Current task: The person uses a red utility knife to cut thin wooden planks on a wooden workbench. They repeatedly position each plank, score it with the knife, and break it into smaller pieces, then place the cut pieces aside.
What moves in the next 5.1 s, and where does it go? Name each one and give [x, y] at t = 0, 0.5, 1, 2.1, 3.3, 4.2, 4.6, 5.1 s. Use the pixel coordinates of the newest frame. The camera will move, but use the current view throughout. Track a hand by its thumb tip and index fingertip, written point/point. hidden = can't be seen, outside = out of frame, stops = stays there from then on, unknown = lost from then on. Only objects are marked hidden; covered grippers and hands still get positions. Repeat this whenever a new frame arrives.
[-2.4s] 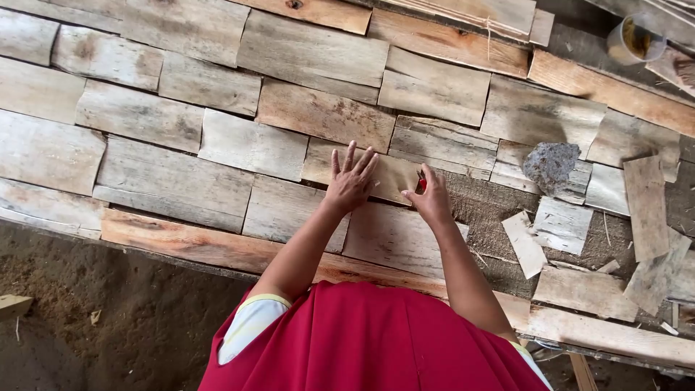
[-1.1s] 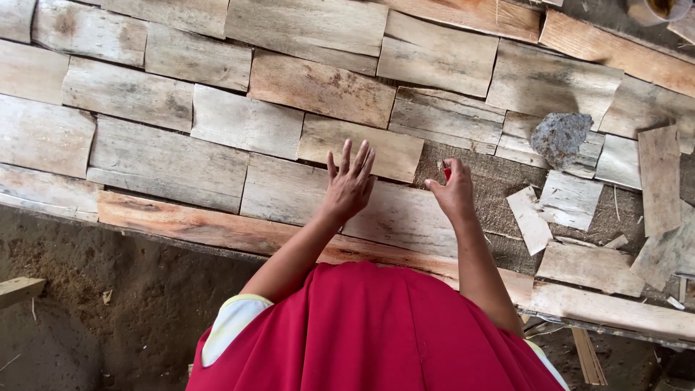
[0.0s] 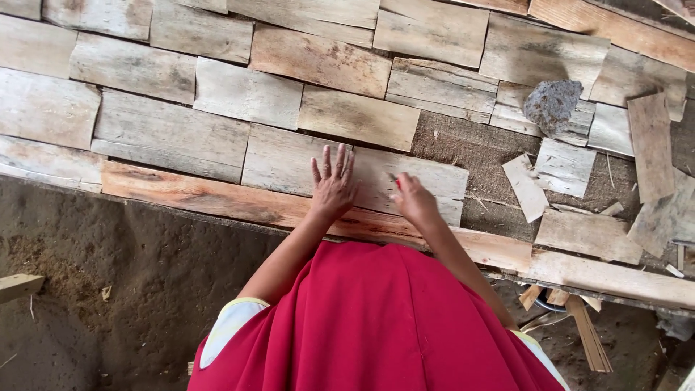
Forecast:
red utility knife: [396, 184] [435, 187] [462, 190] [615, 222] [636, 203] [547, 174] [541, 175] [551, 168]
tan-brown veneer plank: [589, 236] [589, 236] [589, 236] [602, 237] [546, 184] [477, 142] [473, 146] [473, 147]
left hand: [360, 181]/[354, 153] [382, 199]/[383, 176] [421, 200]/[425, 176] [549, 228]/[545, 218] [488, 194]/[507, 175] [485, 176]/[483, 148] [483, 172]/[481, 145] [481, 172]/[478, 145]
right hand: [393, 199]/[397, 186] [429, 211]/[435, 183] [462, 201]/[462, 193] [608, 237]/[610, 219] [637, 174]/[634, 175] [534, 158]/[538, 156] [528, 161]/[534, 159] [532, 172]/[538, 168]

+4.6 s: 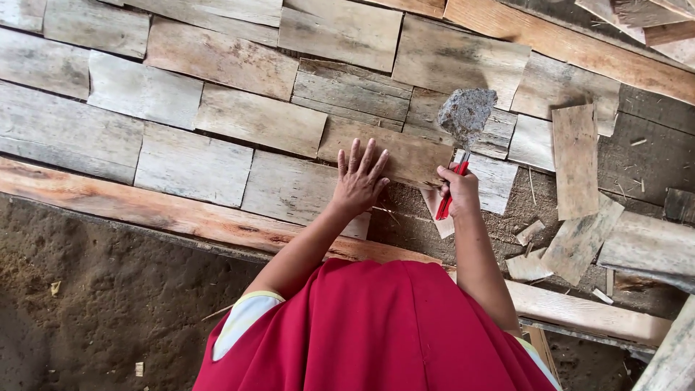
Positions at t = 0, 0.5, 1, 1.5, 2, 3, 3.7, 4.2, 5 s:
red utility knife: [453, 186] [464, 179] [450, 208] [463, 197] [439, 179] [509, 217] [570, 244] [604, 261] [659, 236]
whitish square veneer piece: [492, 182] [492, 182] [492, 182] [504, 193] [503, 194] [506, 193] [555, 215] [532, 253] [524, 232]
small pale rectangular veneer strip: [439, 211] [439, 211] [432, 199] [450, 209] [491, 225] stops
grey-stained veneer plank: [582, 239] [582, 239] [582, 239] [582, 239] [582, 239] [582, 239] [582, 239] [577, 234] [620, 176]
left hand: [388, 180]/[387, 152] [388, 180]/[386, 151] [391, 180]/[386, 151] [390, 182]/[385, 151] [390, 180]/[386, 150] [437, 225]/[447, 208] [475, 209]/[484, 187] [511, 245]/[503, 229] [500, 221]/[498, 221]
right hand: [439, 171]/[448, 169] [444, 182]/[452, 179] [438, 214]/[450, 201] [456, 205]/[463, 199] [432, 186]/[444, 170] [493, 214]/[506, 220] [564, 225]/[574, 225] [587, 265]/[596, 261] [642, 241]/[654, 236]

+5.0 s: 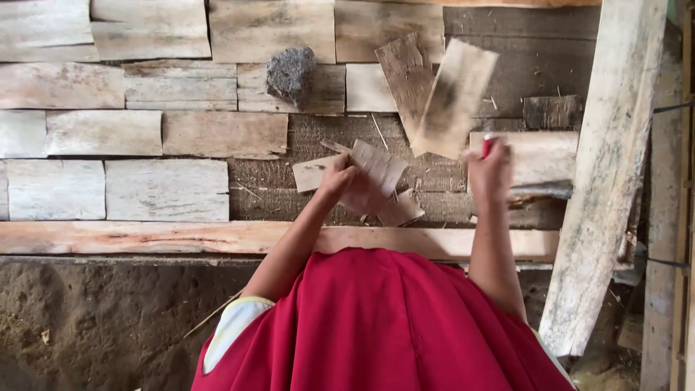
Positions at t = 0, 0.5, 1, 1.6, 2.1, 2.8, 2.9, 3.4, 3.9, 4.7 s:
red utility knife: [486, 148] [403, 202] [395, 176] [398, 176] [397, 177] [390, 171] [389, 171] [389, 179] [391, 172] [371, 158]
whitish square veneer piece: [371, 177] [352, 186] [320, 162] [294, 176] [310, 184] [308, 183] [309, 182] [313, 178] [317, 176] [297, 152]
grey-stained veneer plank: [456, 99] [437, 102] stops
small pale jagged veneer scrap: [401, 209] [401, 209] [382, 194] [388, 189] [384, 191] [383, 186] [382, 186] [383, 192] [381, 187] [310, 146]
left hand: [354, 172]/[355, 172] [344, 180]/[337, 166] [313, 161]/[309, 155] [286, 173]/[284, 166] [306, 180]/[305, 174] [305, 177]/[304, 173] [305, 176]/[305, 171] [308, 172]/[309, 167] [311, 170]/[312, 162] [297, 150]/[292, 140]
right hand: [474, 157]/[483, 149] [409, 214]/[405, 200] [390, 195]/[387, 172] [404, 196]/[403, 178] [392, 201]/[397, 185] [388, 196]/[396, 178] [387, 197]/[395, 179] [388, 196]/[390, 187] [387, 198]/[389, 186] [361, 171]/[367, 164]

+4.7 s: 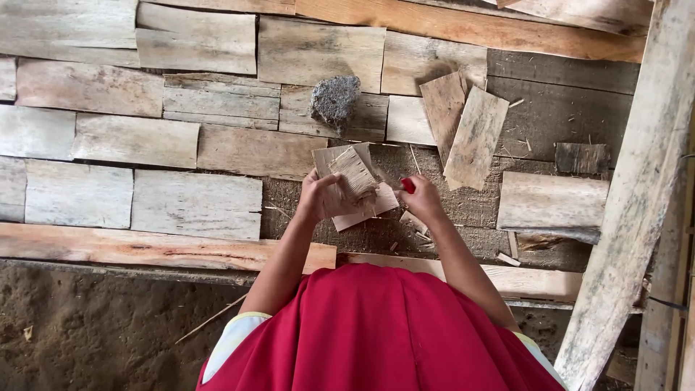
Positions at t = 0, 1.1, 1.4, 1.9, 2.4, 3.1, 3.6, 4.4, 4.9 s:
red utility knife: [407, 186] [425, 211] [447, 227] [573, 303] outside [687, 371] [643, 295] [500, 184] [530, 173]
whitish square veneer piece: [344, 179] [396, 203] [421, 222] [540, 276] [681, 352] [679, 351] hidden hidden hidden
small pale jagged veneer scrap: [354, 173] [403, 195] [433, 209] [542, 258] [687, 336] [682, 343] hidden hidden hidden
left hand: [342, 176]/[336, 165] [406, 203]/[398, 191] [431, 218]/[423, 209] [556, 276]/[545, 262] [681, 343]/[664, 317] [684, 378]/[678, 348] [593, 295]/[600, 292] [444, 176]/[435, 159] [446, 173]/[439, 156]
right hand: [396, 198]/[402, 191] [400, 218]/[421, 206] [428, 229]/[459, 208] [541, 285]/[564, 295] [672, 352]/[684, 359] [669, 356]/[682, 366] [631, 289]/[636, 298] [493, 193]/[498, 182] [522, 178]/[531, 171]

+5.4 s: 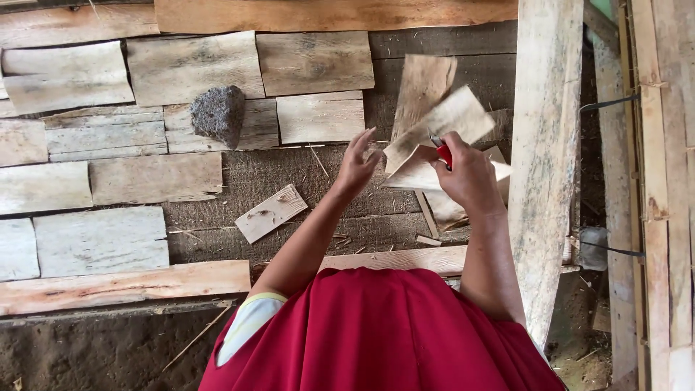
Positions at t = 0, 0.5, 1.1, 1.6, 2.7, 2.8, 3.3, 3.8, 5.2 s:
red utility knife: [444, 153] [344, 170] [280, 185] [439, 188] [325, 241] [317, 240] [283, 243] [277, 241] [251, 258]
small pale rectangular veneer strip: [271, 213] [271, 213] [270, 209] [414, 156] [421, 153] stops
wide veneer plank with dark edge: [440, 172] [366, 226] [321, 246] [328, 196] [264, 215] [259, 212] [219, 227] [220, 226] [208, 230]
left hand: [381, 152]/[376, 128] [329, 218]/[335, 208] [287, 244]/[294, 228] [283, 207]/[284, 189] [218, 269]/[219, 260] [219, 270]/[217, 263] [203, 265]/[186, 243] [208, 254]/[193, 229] [204, 256]/[193, 232]
right hand: [437, 166]/[441, 149] [346, 183]/[337, 165] [292, 207]/[287, 193] [416, 181]/[431, 189] [305, 233]/[313, 223] [298, 230]/[306, 220] [263, 235]/[272, 223] [258, 234]/[267, 222] [239, 280]/[249, 259]

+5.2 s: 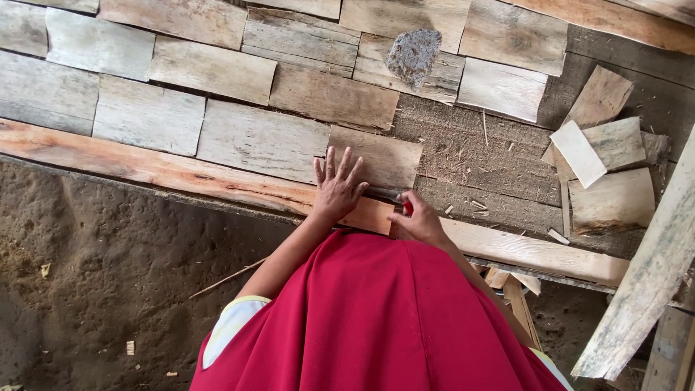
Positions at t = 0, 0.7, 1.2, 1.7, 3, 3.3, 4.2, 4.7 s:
red utility knife: [405, 201] [425, 190] [419, 185] [417, 186] [581, 173] [604, 156] [650, 188] [588, 195]
small pale rectangular veneer strip: [578, 153] [578, 153] [578, 153] [578, 153] [590, 152] [586, 147] [643, 163] [643, 163]
grey-stained veneer plank: [610, 144] [610, 144] [610, 144] [610, 144] [610, 144] [610, 144] [625, 150] [501, 157]
left hand: [368, 185]/[362, 160] [364, 184]/[359, 159] [364, 185]/[359, 159] [364, 185]/[359, 159] [524, 208]/[530, 195] [551, 190]/[547, 179] [607, 146]/[591, 143] [461, 158]/[457, 139]
right hand: [389, 218]/[399, 202] [409, 191]/[424, 180] [406, 190]/[418, 168] [405, 191]/[416, 166] [570, 176]/[585, 164] [595, 156]/[592, 131] [645, 169]/[640, 172] [570, 177]/[577, 163]

